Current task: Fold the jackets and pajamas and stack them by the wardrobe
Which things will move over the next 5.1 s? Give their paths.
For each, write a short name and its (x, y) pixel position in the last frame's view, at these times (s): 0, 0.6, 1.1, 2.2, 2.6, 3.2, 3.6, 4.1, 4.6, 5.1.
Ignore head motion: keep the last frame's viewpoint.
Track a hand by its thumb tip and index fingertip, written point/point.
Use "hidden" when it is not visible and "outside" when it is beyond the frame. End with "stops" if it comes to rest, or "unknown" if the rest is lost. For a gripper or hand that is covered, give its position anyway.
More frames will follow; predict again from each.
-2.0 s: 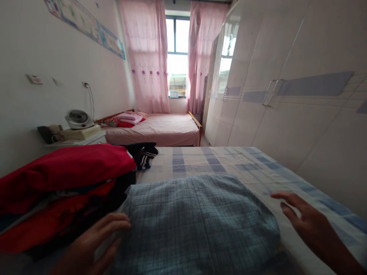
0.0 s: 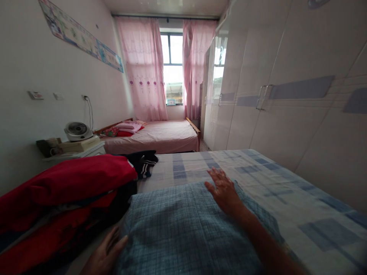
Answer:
light blue plaid pajamas: (192, 229) (197, 224) (233, 218) (232, 221) (228, 210) (256, 152) (249, 161) stops
left hand: (125, 232)/(126, 224) (162, 206)/(164, 196) (250, 195)/(245, 187) (213, 182)/(216, 182) (186, 186)/(188, 184) (186, 193)/(188, 187) (187, 193)/(189, 186) (190, 192)/(191, 186) (190, 193)/(191, 189) (102, 186)/(102, 168)
right hand: (207, 183)/(208, 172) (195, 220)/(193, 201) (258, 236)/(248, 235) (243, 203)/(250, 195) (247, 199)/(239, 196) (265, 140)/(263, 140) (251, 162)/(249, 160) (222, 182)/(219, 175) (218, 182)/(217, 178) (218, 183)/(216, 179)

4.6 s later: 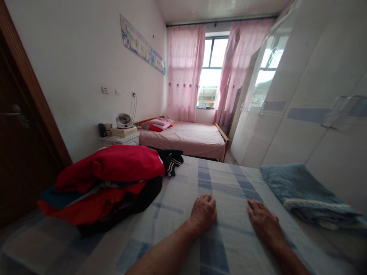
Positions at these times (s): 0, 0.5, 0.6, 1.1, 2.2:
red jacket with navy sleeves: (115, 166) (119, 165) (117, 163) (136, 151) (202, 216)
left hand: (215, 210)/(216, 205) (138, 175)/(140, 159) (125, 174)/(126, 157) (132, 122)/(134, 122) (173, 213)/(170, 204)
right hand: (251, 208)/(248, 201) (250, 209)/(247, 202) (250, 209)/(248, 202) (251, 208)/(248, 202) (272, 200)/(266, 192)

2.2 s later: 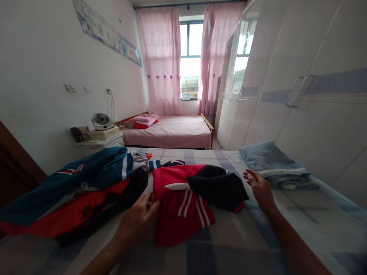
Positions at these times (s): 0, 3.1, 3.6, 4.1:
red jacket with navy sleeves: (186, 200) (201, 208) (186, 206) (179, 203)
left hand: (157, 203)/(156, 195) (134, 158)/(135, 157) (128, 204)/(125, 198) unknown

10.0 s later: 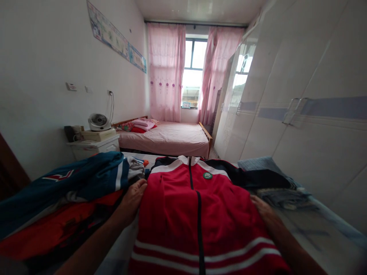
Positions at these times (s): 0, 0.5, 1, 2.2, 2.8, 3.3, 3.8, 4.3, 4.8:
red jacket with navy sleeves: (200, 210) (198, 215) (198, 206) (197, 209) (193, 208) (193, 206) (191, 199) stops
left hand: (155, 184)/(155, 185) outside (167, 195)/(163, 205) (158, 268)/outside (170, 248)/(181, 237) (206, 210)/(210, 196) (210, 220)/(211, 202) (201, 211)/(203, 199) unknown

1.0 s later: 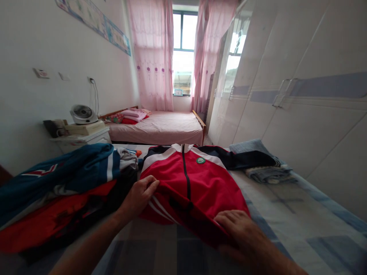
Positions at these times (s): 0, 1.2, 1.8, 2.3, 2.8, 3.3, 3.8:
red jacket with navy sleeves: (190, 187) (188, 189) (186, 190) (187, 189) (185, 183) stops
left hand: (160, 180)/(157, 190) (152, 243)/(163, 255) (165, 226)/(175, 215) (198, 191)/(202, 178) (203, 199)/(204, 183) (195, 192)/(197, 182) unknown
right hand: (224, 241)/(216, 227) (241, 250)/(236, 252) (227, 230)/(219, 215) (260, 160)/(265, 156) (270, 152)/(267, 152) (221, 169)/(215, 168) (223, 180)/(216, 179)

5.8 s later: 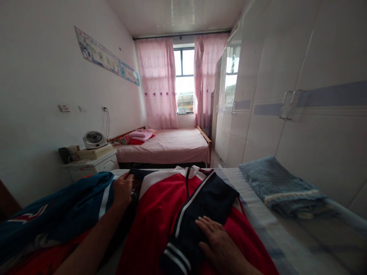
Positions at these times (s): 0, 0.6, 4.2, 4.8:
red jacket with navy sleeves: (186, 222) (187, 224) (191, 252) (191, 262)
left hand: (131, 172)/(132, 167) (134, 174)/(138, 177) outside unknown

